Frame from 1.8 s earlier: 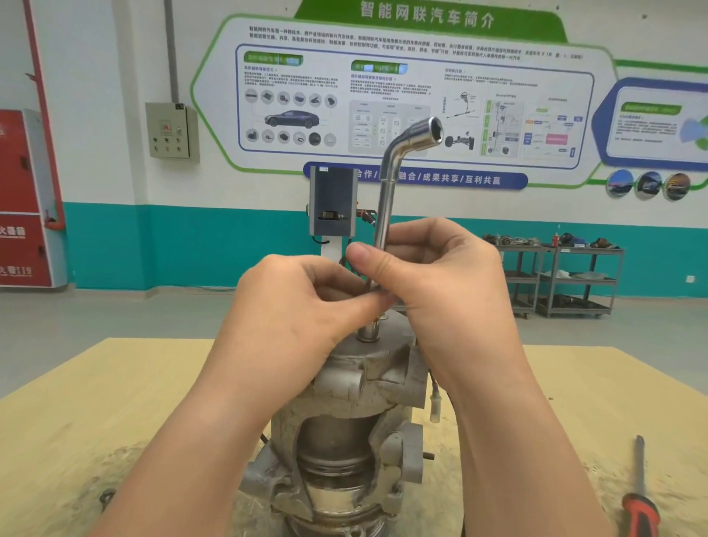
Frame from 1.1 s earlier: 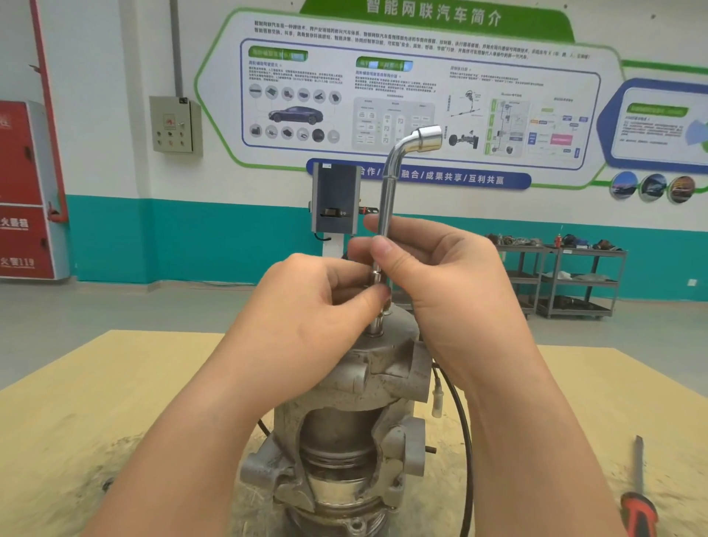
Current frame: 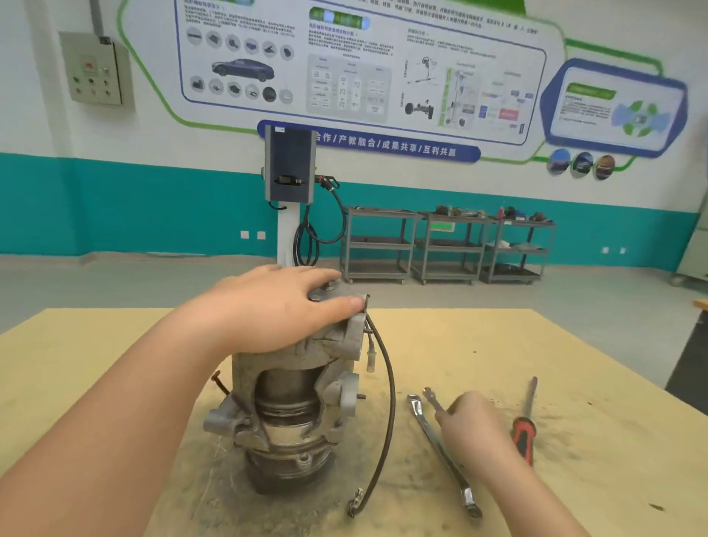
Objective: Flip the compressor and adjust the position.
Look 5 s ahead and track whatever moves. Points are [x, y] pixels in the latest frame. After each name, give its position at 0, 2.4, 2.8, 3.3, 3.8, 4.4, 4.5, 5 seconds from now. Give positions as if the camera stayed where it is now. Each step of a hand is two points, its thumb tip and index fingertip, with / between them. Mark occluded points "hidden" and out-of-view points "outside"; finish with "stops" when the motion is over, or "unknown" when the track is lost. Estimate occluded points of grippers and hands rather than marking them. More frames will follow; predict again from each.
gray metal compressor with pulley: [294, 382] [280, 382] [334, 405] [364, 386] [347, 375] [265, 386] [266, 385] [308, 369]
L-shaped chrome socket wrench: [440, 414] [442, 440] stops
left hand: [371, 293]/[348, 269] [262, 429]/[266, 242] [269, 513]/[240, 331] [295, 470]/[275, 322] [353, 390]/[329, 311] [177, 358]/[231, 363] [175, 368]/[229, 363] [260, 333]/[301, 348]
right hand: [442, 409]/[453, 434] [295, 399]/[317, 382] [428, 356]/[377, 349] unknown

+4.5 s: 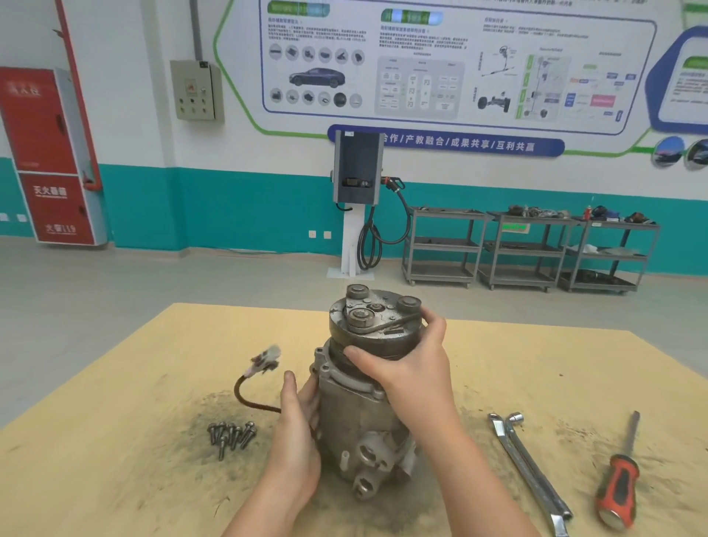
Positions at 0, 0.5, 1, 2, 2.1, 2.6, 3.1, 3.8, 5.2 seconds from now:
gray metal compressor with pulley: [365, 393] [401, 382] [417, 389] [403, 399] [404, 399] [411, 398] [415, 396] [405, 391] [406, 392]
left hand: [290, 369]/[327, 367] [353, 343]/[390, 360] [360, 424]/[353, 356] [294, 497]/[311, 397] [378, 527]/[332, 407] [431, 413]/[396, 431] [410, 409]/[379, 421] [395, 397]/[361, 349] [388, 394]/[354, 359]
right hand: [343, 357]/[406, 303] [380, 346]/[465, 317] [444, 380]/[462, 327] [442, 399]/[457, 350] [443, 397]/[457, 349] [439, 405]/[455, 348] [462, 384]/[461, 362] [449, 393]/[451, 362] [518, 446]/[527, 457]

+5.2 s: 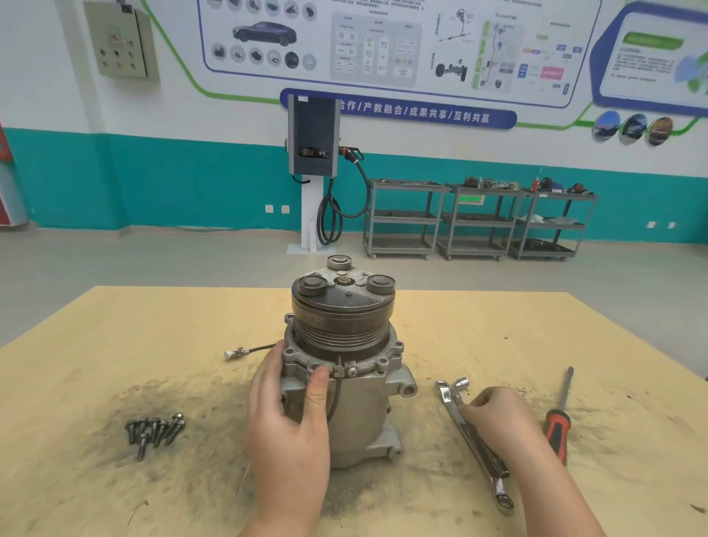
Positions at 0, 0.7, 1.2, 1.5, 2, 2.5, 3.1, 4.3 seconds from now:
left hand: [321, 375]/[286, 338] [328, 381]/[292, 393] [323, 379]/[315, 396] [323, 371]/[316, 399] [321, 378]/[318, 399] [321, 370]/[323, 393] [319, 383]/[307, 397] [335, 380]/[330, 400]
right hand: [464, 411]/[472, 421] [355, 374]/[399, 332] [356, 404]/[402, 364] [345, 392]/[397, 355] [345, 399]/[393, 369] [342, 393]/[392, 379] [364, 378]/[403, 373] [385, 352]/[412, 304]

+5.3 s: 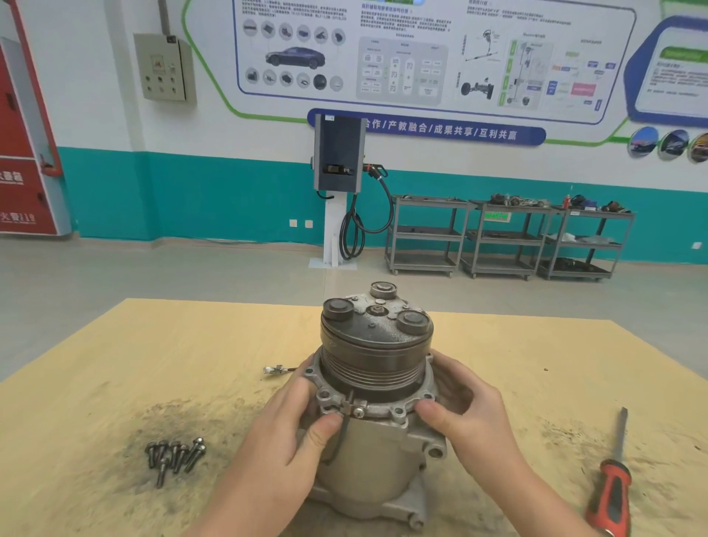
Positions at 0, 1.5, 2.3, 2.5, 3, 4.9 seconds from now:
left hand: [341, 415]/[343, 400] [377, 480]/[316, 332] [355, 461]/[356, 370] [355, 460]/[352, 378] [354, 463]/[351, 381] unknown
right hand: [413, 415]/[417, 353] [326, 434]/[427, 353] [342, 411]/[391, 357] [345, 415]/[389, 356] [348, 418]/[389, 358] unknown

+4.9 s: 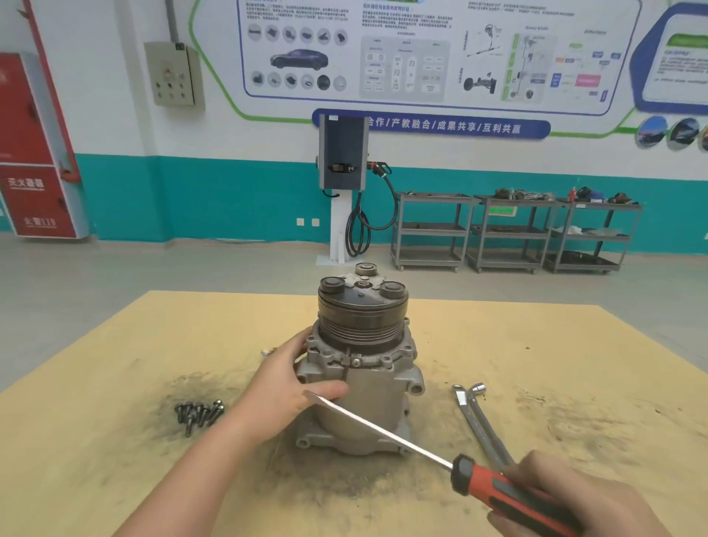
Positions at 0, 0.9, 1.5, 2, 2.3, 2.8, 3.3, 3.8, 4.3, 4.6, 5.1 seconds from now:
gray metal compressor with pulley: hidden hidden hidden hidden hidden [358, 363] [343, 370] [340, 366] [340, 362] [341, 366] [332, 364]
red and black handled screwdriver: hidden hidden [444, 459] [488, 436] [511, 424] [546, 406] [495, 405] [469, 392] [469, 392] [469, 392] [485, 373]

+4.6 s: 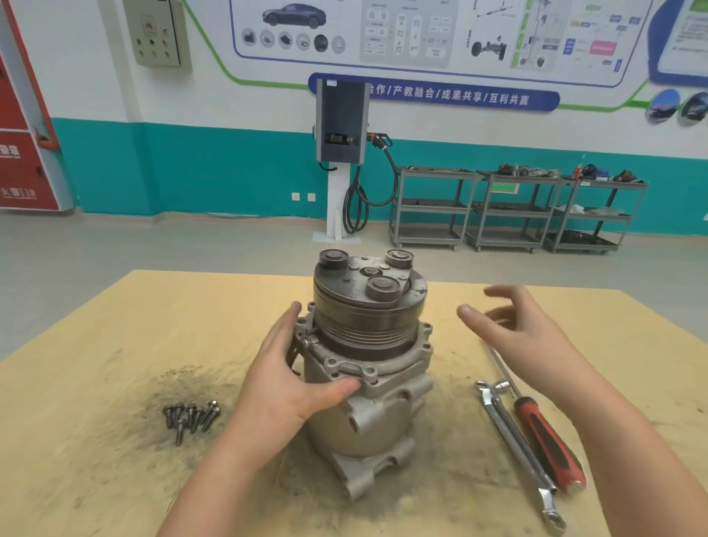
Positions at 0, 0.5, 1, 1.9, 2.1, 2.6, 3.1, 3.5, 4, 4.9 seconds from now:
gray metal compressor with pulley: [363, 371] [354, 370] [341, 362] [340, 358] [340, 357] [340, 355] [341, 356] [338, 358] [332, 358] [338, 355]
red and black handled screwdriver: [525, 407] [544, 384] [542, 442] [514, 372] [504, 388] [525, 422] [483, 396] [459, 463] hidden hidden
left hand: [366, 397]/[305, 297] [364, 417]/[289, 303] [312, 393]/[295, 310] [370, 386]/[266, 297] [368, 378]/[260, 298] [367, 371]/[268, 301] [379, 376]/[280, 313] [342, 381]/[273, 294] [351, 375]/[297, 297] [347, 382]/[302, 305]
right hand: [453, 310]/[476, 299] [529, 395]/[530, 415] [557, 462]/[538, 433] [542, 410]/[560, 390] [526, 425]/[546, 419] [497, 411]/[525, 417] [491, 418]/[495, 418] [351, 322]/[423, 240] [293, 331]/[368, 223] [308, 337]/[356, 257]

